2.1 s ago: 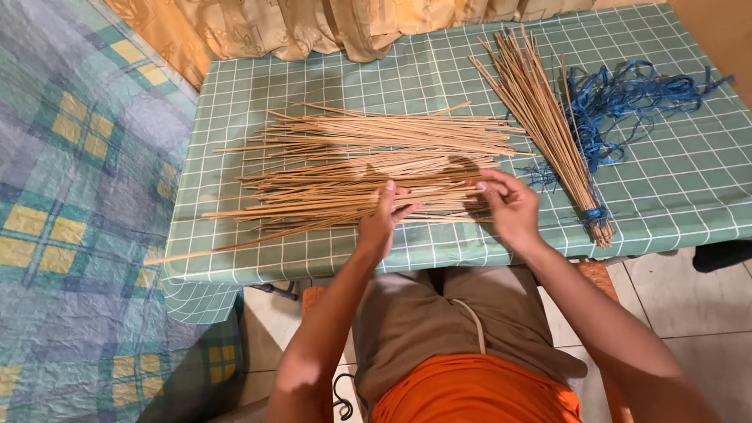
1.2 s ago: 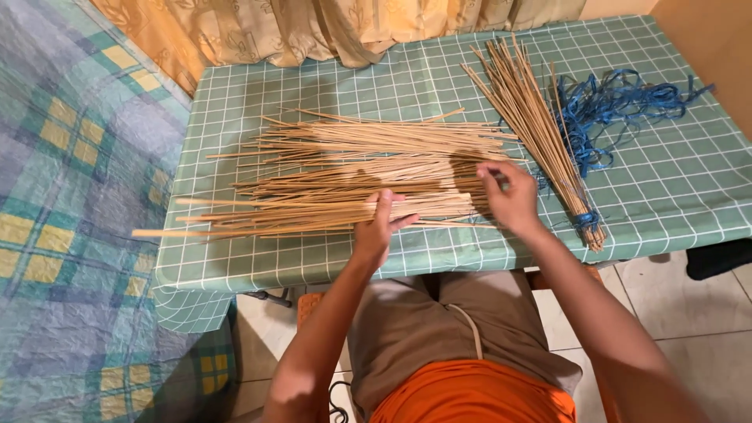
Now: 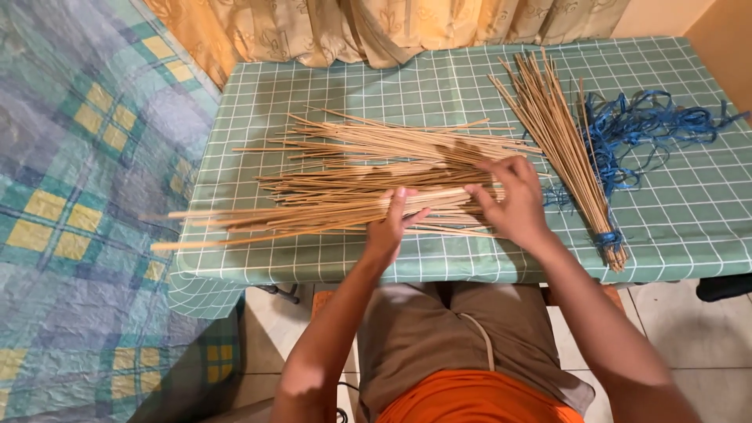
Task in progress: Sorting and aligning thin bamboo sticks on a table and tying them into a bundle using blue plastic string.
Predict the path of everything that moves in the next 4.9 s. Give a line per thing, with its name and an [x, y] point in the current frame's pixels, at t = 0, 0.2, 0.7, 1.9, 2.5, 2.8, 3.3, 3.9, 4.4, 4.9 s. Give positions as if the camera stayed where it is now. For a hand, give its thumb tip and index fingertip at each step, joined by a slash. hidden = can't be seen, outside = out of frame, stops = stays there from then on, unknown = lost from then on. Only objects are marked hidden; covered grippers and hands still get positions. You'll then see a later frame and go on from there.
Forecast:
handful of thin bamboo sticks: [335, 214] [333, 210] [327, 208] [320, 209] [318, 199] [321, 202] [332, 204] [334, 206] [338, 217] [329, 212]
left hand: [399, 196]/[401, 186] [399, 195]/[401, 191] [392, 186]/[398, 190] [390, 189]/[400, 188] [370, 188]/[379, 184] [369, 184]/[376, 182] [379, 185]/[383, 182] [386, 190]/[388, 193] [403, 190]/[411, 206] [386, 190]/[378, 168]
right hand: [470, 188]/[478, 168] [479, 181]/[497, 155] [471, 200]/[463, 166] [493, 157]/[487, 155] [475, 176]/[498, 132] [488, 198]/[513, 144] [471, 204]/[474, 170] [467, 217]/[481, 178] [469, 211]/[466, 204] [494, 199]/[496, 193]

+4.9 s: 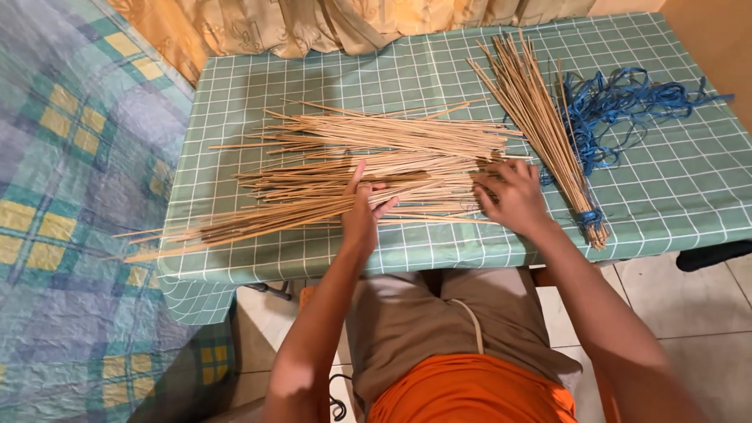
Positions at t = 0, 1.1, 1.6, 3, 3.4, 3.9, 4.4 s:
left hand: [368, 185]/[359, 163] [380, 185]/[390, 176] [378, 181]/[387, 169] [356, 176]/[365, 183] [357, 177]/[364, 184] [363, 177]/[371, 186] [363, 176]/[372, 186]
right hand: [477, 188]/[479, 182] [509, 167]/[503, 167] [513, 165]/[502, 168] [521, 159]/[530, 141] [523, 160]/[537, 132] [479, 190]/[527, 144] [470, 199]/[510, 148]

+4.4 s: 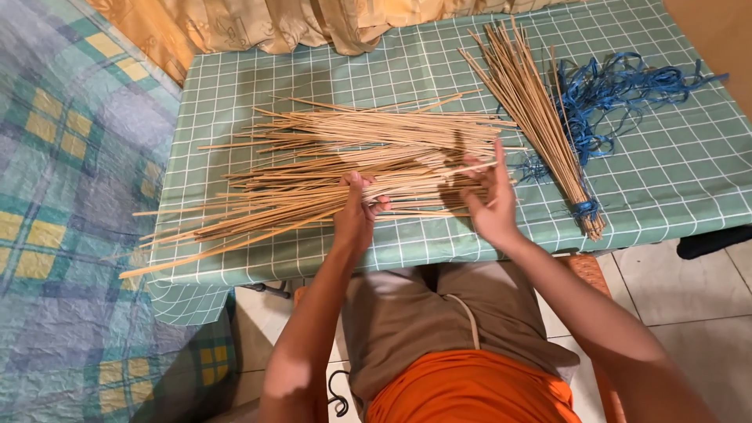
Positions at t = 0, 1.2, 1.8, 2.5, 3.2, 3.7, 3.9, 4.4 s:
left hand: [353, 174]/[364, 183] [368, 178]/[368, 159] [353, 177]/[368, 186] [360, 179]/[382, 185] [364, 179]/[376, 171] [384, 188]/[398, 182] [381, 185]/[393, 179] [376, 187]/[395, 190]
right hand: [464, 193]/[503, 141] [490, 163]/[487, 162] [503, 155]/[498, 151] [486, 187]/[466, 163] [486, 184]/[478, 178] [506, 170]/[495, 158] [505, 160]/[500, 161] [465, 191]/[454, 191]

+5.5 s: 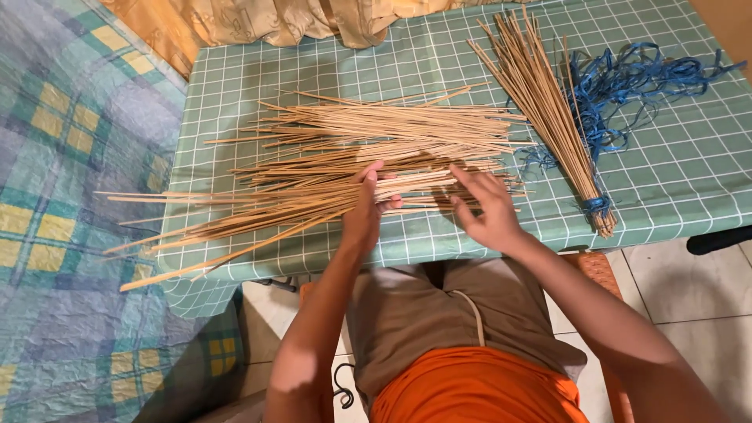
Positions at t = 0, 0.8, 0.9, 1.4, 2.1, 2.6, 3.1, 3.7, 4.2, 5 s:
handful of thin bamboo sticks: [311, 204] [319, 204] [320, 207] [325, 207] [328, 207] [322, 210] [310, 210] stops
pair of thin bamboo sticks: hidden hidden hidden hidden hidden hidden hidden hidden [416, 137] [411, 110]
left hand: [369, 176]/[378, 164] [372, 189]/[396, 187] [372, 187]/[398, 189] [391, 185]/[408, 190] [391, 182]/[400, 192] [396, 180]/[405, 163] [391, 189]/[406, 178] [381, 181]/[393, 166] stops
right hand: [455, 201]/[451, 171] [454, 193]/[463, 155] [452, 193]/[461, 158] [459, 192]/[478, 154] [458, 191]/[468, 162] [457, 195]/[454, 190] [471, 179]/[470, 174] [497, 160]/[495, 161] [508, 155]/[500, 156] [521, 149]/[517, 146]

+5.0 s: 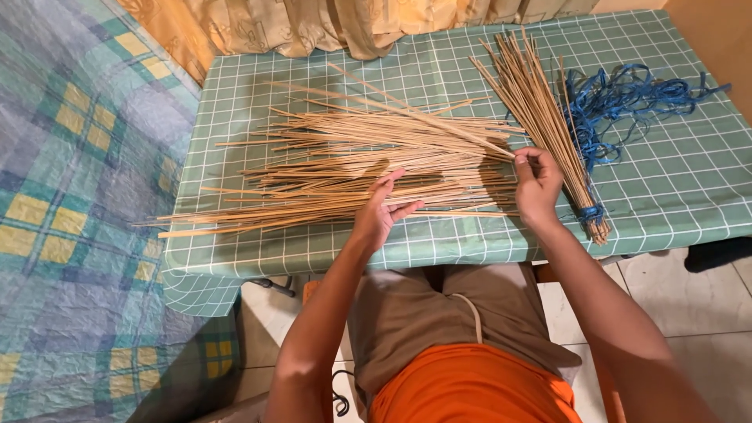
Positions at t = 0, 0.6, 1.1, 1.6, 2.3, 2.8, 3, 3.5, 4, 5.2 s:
handful of thin bamboo sticks: [320, 208] [318, 210] [316, 203] [322, 197] [311, 204] [316, 201] [313, 205] [317, 206] [318, 204] [299, 208]
pair of thin bamboo sticks: [417, 115] [416, 125] [362, 185] hidden hidden hidden hidden hidden hidden hidden
left hand: [391, 181]/[402, 169] [392, 180]/[401, 166] [394, 178]/[409, 171] [397, 176]/[395, 172] [370, 175]/[391, 176] [363, 174]/[378, 173] [366, 176]/[383, 178] [381, 179]/[399, 186] [382, 182]/[402, 190] [355, 175]/[366, 176]
right hand: [520, 154]/[517, 151] [513, 158]/[510, 154] [477, 179]/[473, 178] [485, 174]/[482, 171] [545, 152]/[565, 121] [501, 169]/[503, 168] [461, 190]/[464, 151] [469, 184]/[466, 154] [458, 179]/[459, 170] [497, 173]/[495, 172]

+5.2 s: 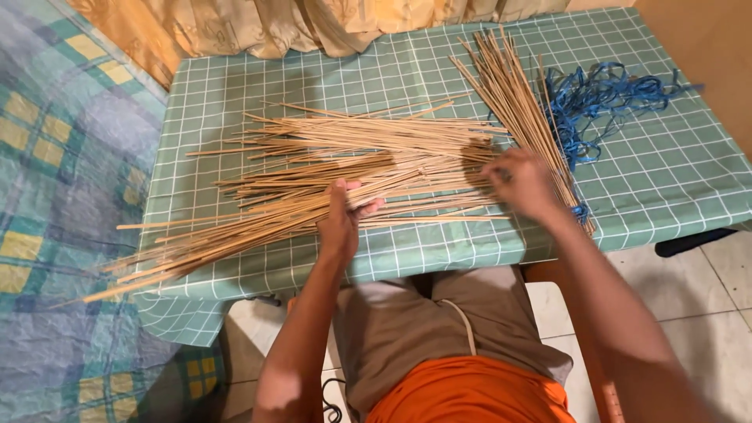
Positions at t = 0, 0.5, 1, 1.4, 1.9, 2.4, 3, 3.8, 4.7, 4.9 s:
handful of thin bamboo sticks: [282, 221] [288, 220] [285, 221] [295, 215] [300, 210] [295, 215] [292, 219] [290, 218] [299, 220] [301, 220]
left hand: [340, 184]/[351, 185] [353, 186]/[371, 190] [355, 185]/[377, 192] [367, 189]/[388, 192] [393, 195]/[402, 179] [368, 190]/[381, 195] [358, 190]/[372, 194] [364, 187]/[377, 191] [372, 193]/[383, 197] [374, 192]/[380, 197]
right hand: [485, 176]/[484, 175] [524, 162]/[514, 150] [458, 204]/[461, 202] [488, 187]/[477, 175] [466, 197]/[462, 200] [484, 177]/[481, 171] [481, 191]/[485, 165] [484, 197]/[490, 177] [456, 215]/[477, 169] [451, 222]/[468, 167]

